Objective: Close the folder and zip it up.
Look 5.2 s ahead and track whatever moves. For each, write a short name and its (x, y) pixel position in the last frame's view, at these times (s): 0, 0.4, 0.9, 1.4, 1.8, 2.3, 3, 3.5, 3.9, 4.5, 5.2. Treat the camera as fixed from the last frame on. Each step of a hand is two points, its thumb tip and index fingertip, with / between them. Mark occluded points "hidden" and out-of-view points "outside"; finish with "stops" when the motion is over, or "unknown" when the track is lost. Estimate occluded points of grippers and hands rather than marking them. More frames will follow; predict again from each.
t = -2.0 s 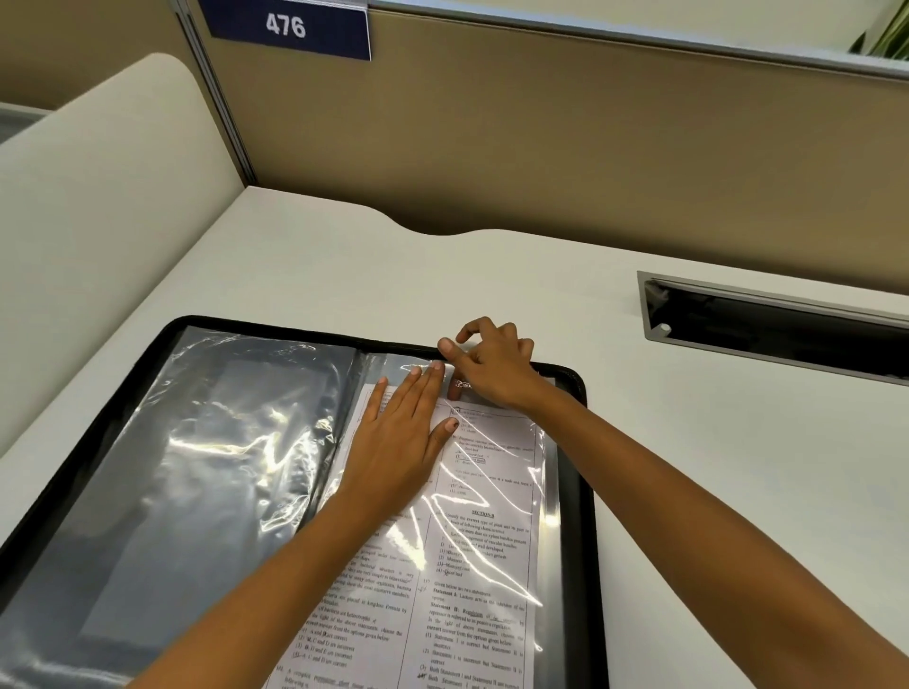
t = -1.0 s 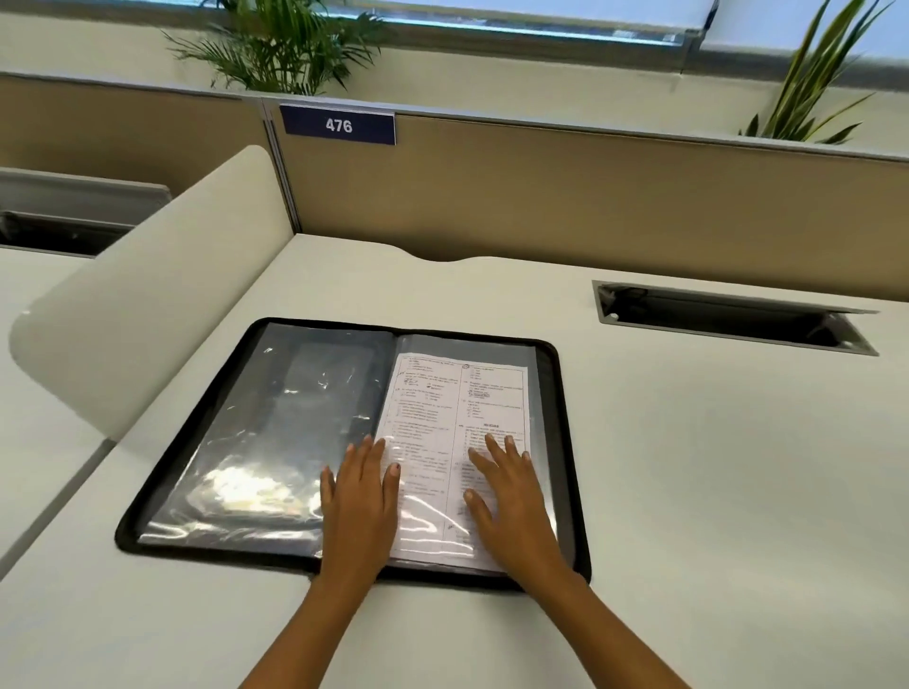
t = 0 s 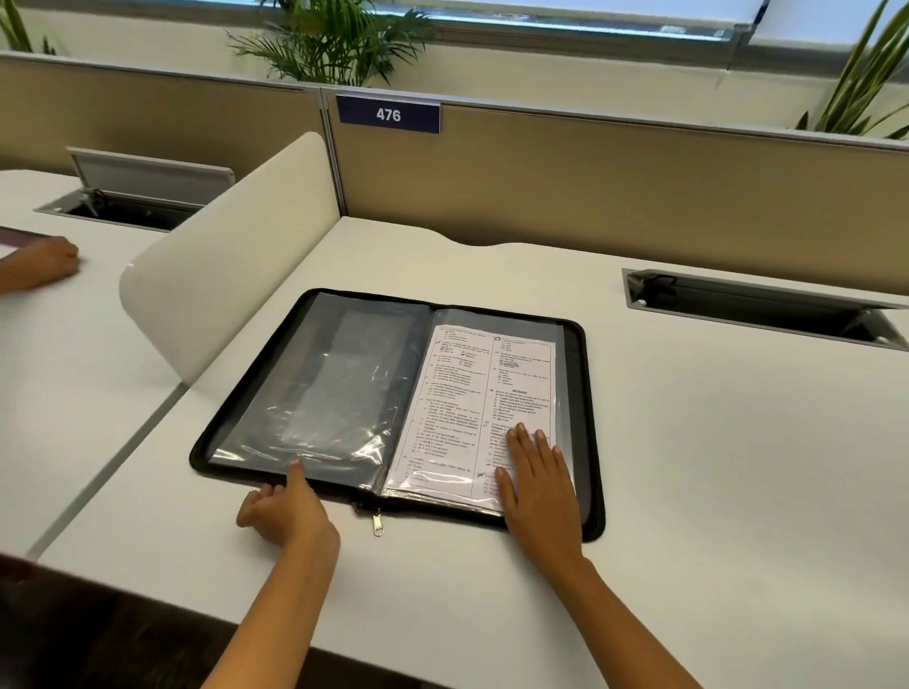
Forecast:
navy blue zip folder: (408, 405) (412, 401) (476, 407) (522, 404) (516, 415) stops
left hand: (295, 463)/(258, 490) (296, 444)/(283, 451) (408, 404)/(379, 369) (555, 508)/(582, 444) (559, 551)/(577, 485) (457, 473)/(477, 474) (369, 519)/(383, 516) (366, 520)/(377, 518) (362, 516)/(375, 514) (360, 517)/(374, 513) (375, 514)/(385, 501)
right hand: (502, 469)/(515, 429) (522, 476)/(526, 444) (583, 516)/(595, 482) (666, 500)/(657, 477) (654, 498)/(643, 479) (615, 508)/(626, 477) (383, 548)/(405, 546) (404, 536)/(405, 542) (454, 545)/(450, 552) (530, 555)/(532, 563) (618, 563)/(617, 563)

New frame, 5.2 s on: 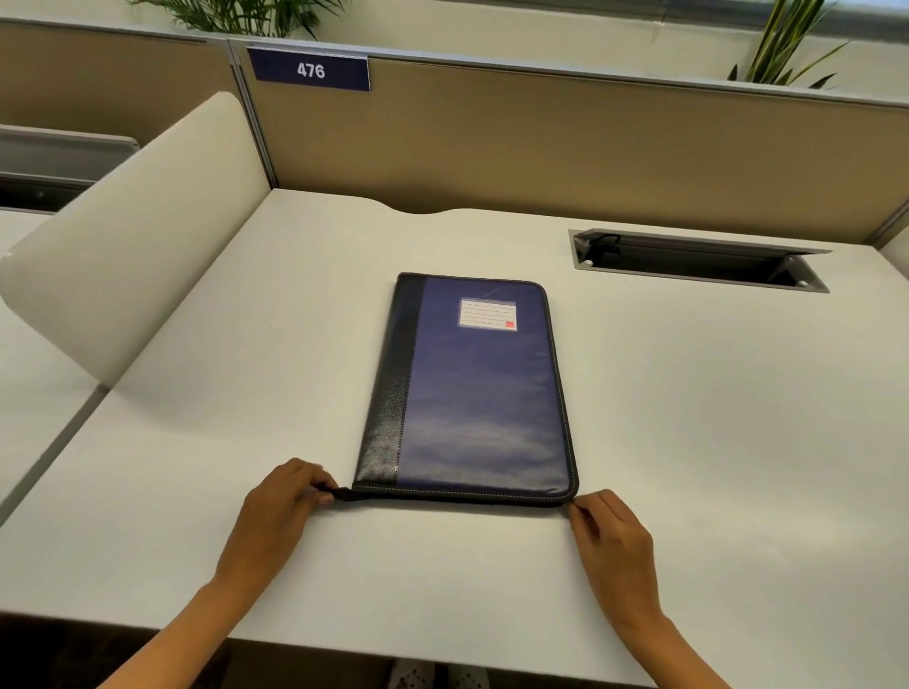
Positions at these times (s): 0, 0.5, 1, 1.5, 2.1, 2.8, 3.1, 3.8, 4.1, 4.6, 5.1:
left hand: (332, 500)/(339, 486) (531, 506)/(524, 489) (526, 502)/(533, 493) (563, 460)/(570, 450) (566, 458)/(575, 456) (577, 457)/(574, 456) (578, 458)/(575, 458) (561, 351)/(562, 347) (543, 298)/(542, 294) (538, 290)/(536, 295) (531, 280)/(534, 279)
right hand: (575, 517)/(574, 517) (575, 514)/(578, 511) (582, 479)/(582, 478) (576, 449)/(576, 446) (569, 429)/(571, 428) (564, 407)/(567, 406) (552, 356)/(554, 355) (542, 306)/(541, 308) (545, 304)/(540, 301) (546, 300)/(547, 291) (530, 307)/(535, 318)

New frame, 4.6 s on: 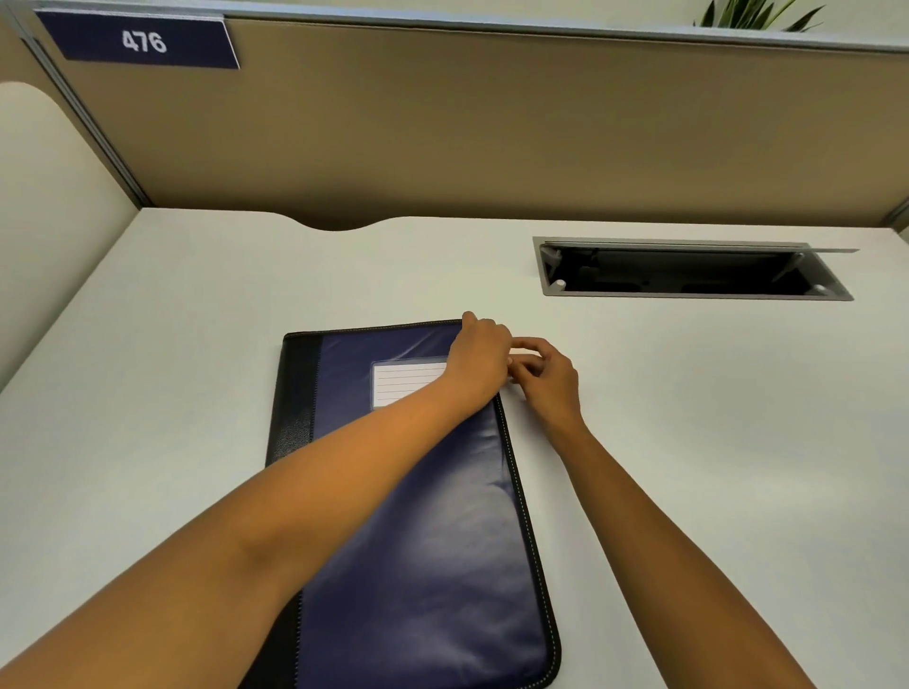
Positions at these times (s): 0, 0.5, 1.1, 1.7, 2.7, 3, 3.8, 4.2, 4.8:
navy blue zip folder: (401, 497) (400, 493) (400, 488) (402, 485) (410, 482) stops
left hand: (497, 344)/(494, 348) (485, 330)/(490, 327) (451, 296)/(445, 282) (432, 316)/(412, 320) (430, 312)/(419, 311) (445, 308)/(438, 304) (452, 303)/(444, 311) (378, 307)/(373, 319) (294, 319)/(287, 328)
right hand: (507, 359)/(508, 347) (486, 376)/(494, 385) (484, 374)/(493, 386) (485, 376)/(494, 386) (491, 373)/(498, 382) stops

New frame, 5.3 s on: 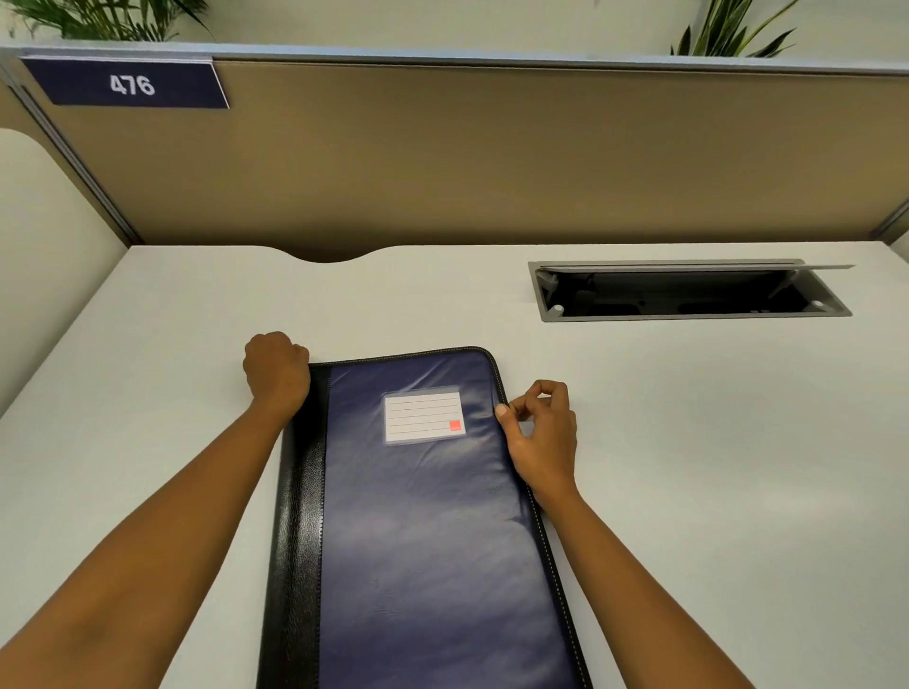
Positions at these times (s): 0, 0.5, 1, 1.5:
navy blue zip folder: (416, 523) (417, 522) (418, 552) (413, 538)
left hand: (283, 348)/(287, 369) (315, 390)/(293, 394) (291, 589)/(264, 567) (286, 577)/(268, 562)
right hand: (499, 406)/(506, 415) (507, 405)/(512, 416) (546, 544)/(550, 555) (555, 553)/(556, 556)

